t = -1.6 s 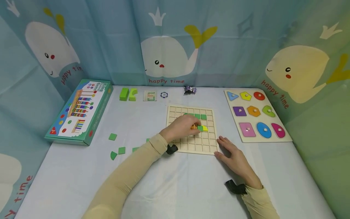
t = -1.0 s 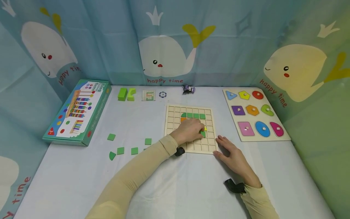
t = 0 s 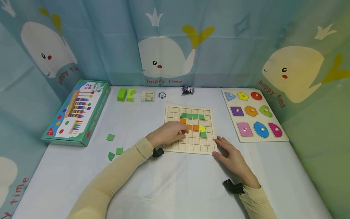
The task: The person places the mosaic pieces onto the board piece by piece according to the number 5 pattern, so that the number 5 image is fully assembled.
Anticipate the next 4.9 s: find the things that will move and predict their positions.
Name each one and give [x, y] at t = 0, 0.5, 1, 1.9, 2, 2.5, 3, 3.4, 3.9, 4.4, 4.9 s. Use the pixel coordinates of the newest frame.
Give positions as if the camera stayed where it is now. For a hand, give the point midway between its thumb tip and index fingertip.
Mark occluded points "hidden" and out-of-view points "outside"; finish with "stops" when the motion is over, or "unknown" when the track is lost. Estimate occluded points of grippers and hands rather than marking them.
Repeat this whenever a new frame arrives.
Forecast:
green square mosaic tile: [147, 141] [147, 141] [147, 141] [159, 135] [163, 135] [184, 134] [199, 139] [204, 142] stops
left hand: [194, 135] [165, 133] [154, 141] [165, 137] [169, 136] [190, 136] [205, 140] [208, 143] [210, 142] [195, 135] [164, 133]

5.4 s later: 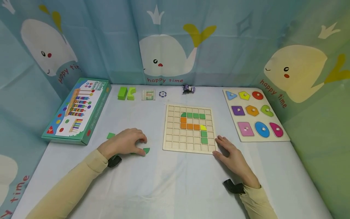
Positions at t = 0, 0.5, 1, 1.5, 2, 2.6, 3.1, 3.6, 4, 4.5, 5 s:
green quarter-circle mosaic tile: [147, 150] [147, 148] [149, 146] [169, 142] [191, 139] [205, 146] stops
left hand: [153, 150] [154, 151] [155, 148] [175, 143] [198, 141] [211, 149] [212, 150] [192, 138] [160, 136] [141, 151] [142, 147]

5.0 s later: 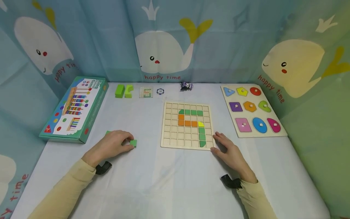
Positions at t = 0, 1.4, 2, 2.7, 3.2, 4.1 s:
green square mosaic tile: [133, 143] [182, 136] [194, 142] stops
left hand: [140, 144] [189, 137] [202, 143] [194, 143] [163, 141] [126, 148]

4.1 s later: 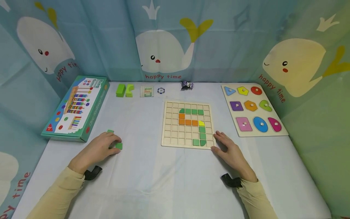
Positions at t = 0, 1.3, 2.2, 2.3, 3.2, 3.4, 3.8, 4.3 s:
green square mosaic tile: [119, 146] [161, 137] [188, 140] stops
left hand: [127, 147] [170, 139] [196, 142] [196, 143] [184, 139] [171, 135] [144, 135] [122, 146]

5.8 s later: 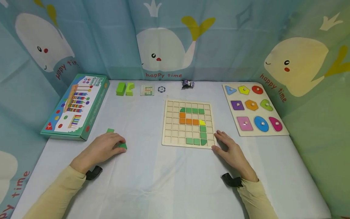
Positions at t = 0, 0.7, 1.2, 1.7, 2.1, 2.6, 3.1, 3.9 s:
green quarter-circle mosaic tile: [122, 146] [166, 136] [181, 138] stops
green square mosaic tile: [110, 131] [110, 131] [110, 131] [110, 131] [110, 131] [110, 131] [110, 131] [123, 124]
left hand: [132, 148] [175, 138] [190, 141] [191, 143] [183, 134] [132, 124] [117, 133] [127, 126]

